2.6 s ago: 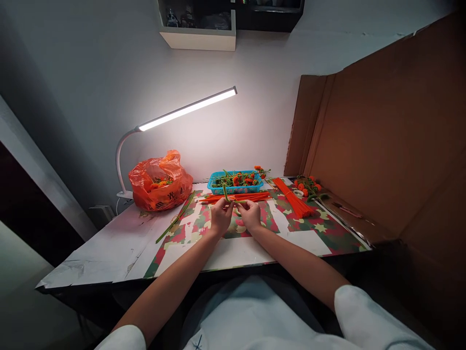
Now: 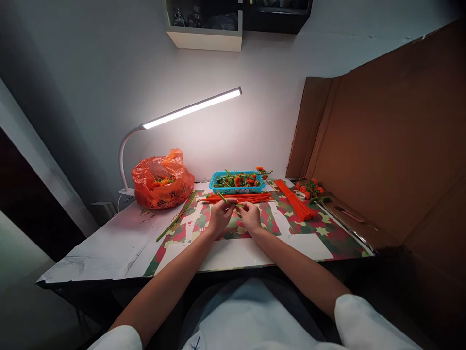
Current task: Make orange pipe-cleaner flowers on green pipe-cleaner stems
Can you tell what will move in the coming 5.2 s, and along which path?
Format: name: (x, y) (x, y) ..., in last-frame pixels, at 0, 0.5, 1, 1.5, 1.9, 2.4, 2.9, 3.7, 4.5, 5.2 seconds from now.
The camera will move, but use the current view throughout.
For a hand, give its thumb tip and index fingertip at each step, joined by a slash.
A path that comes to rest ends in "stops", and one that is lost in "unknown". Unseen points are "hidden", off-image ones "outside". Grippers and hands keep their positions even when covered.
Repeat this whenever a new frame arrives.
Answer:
orange pipe-cleaner flower with green stem: (230, 203) (229, 203) (229, 204) (229, 203) (228, 200) (228, 201) (231, 202) (236, 202) stops
left hand: (236, 204)/(237, 201) (238, 205)/(235, 204) (236, 203)/(232, 203) (236, 204)/(230, 203) (233, 199)/(227, 200) (235, 201)/(228, 201) (236, 201)/(230, 201) (232, 198)/(233, 201) (237, 204)/(235, 204) (239, 205)/(236, 204)

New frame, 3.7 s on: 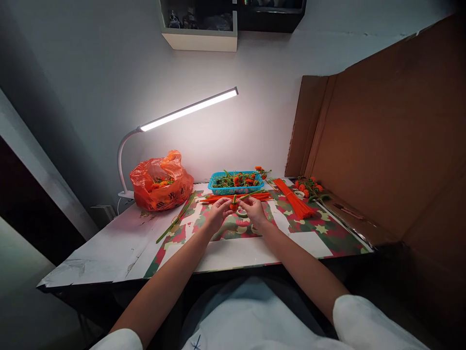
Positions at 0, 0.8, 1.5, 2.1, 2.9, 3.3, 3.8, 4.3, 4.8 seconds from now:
left hand: (231, 199)/(233, 201) (236, 205)/(235, 205) (238, 205)/(235, 204) (235, 204)/(234, 206) (234, 201)/(234, 203) stops
right hand: (237, 199)/(238, 203) (235, 205)/(235, 205) (238, 201)/(237, 204) (233, 209)/(237, 213) (233, 204)/(234, 209) (235, 204)/(236, 208) (233, 207)/(234, 210) (234, 205)/(235, 207) (233, 203)/(235, 209)

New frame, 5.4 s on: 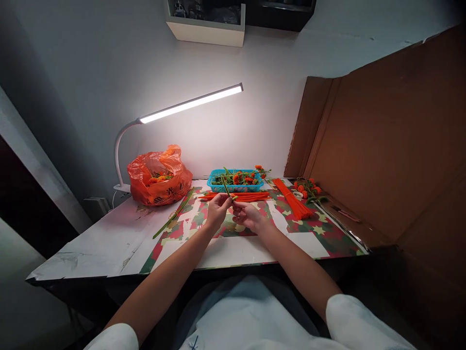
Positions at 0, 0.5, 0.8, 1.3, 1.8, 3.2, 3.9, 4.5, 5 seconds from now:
orange pipe-cleaner flower with green stem: (230, 196) (229, 196) (229, 196) (229, 196) (229, 196) (240, 199) (238, 200) (234, 201) (230, 201)
left hand: (234, 197)/(231, 198) (228, 194)/(230, 195) (231, 196)/(229, 197) (232, 197)/(228, 198) (229, 196)/(230, 198) (238, 206)/(237, 204) (238, 206)/(235, 205) (229, 197)/(230, 198) (224, 194)/(226, 193)
right hand: (232, 197)/(235, 208) (232, 203)/(231, 205) (233, 201)/(232, 205) (229, 197)/(232, 205) (227, 204)/(235, 210) (236, 195)/(239, 199) (240, 193)/(238, 200) (232, 203)/(232, 203) (228, 206)/(228, 208)

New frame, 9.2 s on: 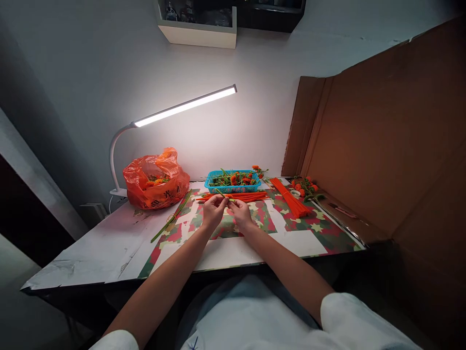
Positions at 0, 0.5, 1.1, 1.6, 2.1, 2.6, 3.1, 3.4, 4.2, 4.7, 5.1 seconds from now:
orange pipe-cleaner flower with green stem: (226, 198) (224, 199) (227, 200) (226, 199) (227, 198) (230, 196) (232, 198) (226, 192) (229, 181) (231, 168) (232, 171)
left hand: (230, 197)/(227, 201) (223, 195)/(225, 198) (224, 197)/(224, 196) (223, 196)/(224, 198) (230, 197)/(228, 203) (230, 194)/(228, 199) (233, 196)/(230, 200) (227, 191)/(225, 195) (229, 181)/(229, 181) (232, 169)/(230, 171) (231, 172)/(232, 170)

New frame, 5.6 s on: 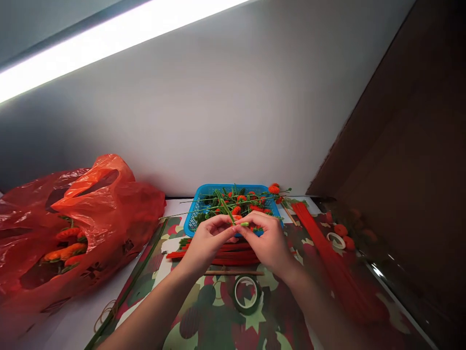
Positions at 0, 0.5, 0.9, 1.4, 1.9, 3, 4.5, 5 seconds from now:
orange pipe-cleaner flower with green stem: (236, 223) (238, 236) (237, 233) (237, 232) (235, 236) (241, 243) (222, 257) (237, 226)
left hand: (240, 227)/(237, 227) (239, 237)/(243, 233) (235, 231)/(232, 226) (234, 231)/(235, 224) (238, 235)/(239, 228) (241, 238)/(240, 235) (234, 246)/(227, 262) (235, 237)/(233, 242)
right hand: (238, 226)/(234, 229) (240, 226)/(235, 223) (243, 234)/(241, 238) (245, 232)/(243, 236) (242, 236)/(238, 235) (247, 241)/(248, 253) (244, 256)/(227, 258) (240, 238)/(240, 241)

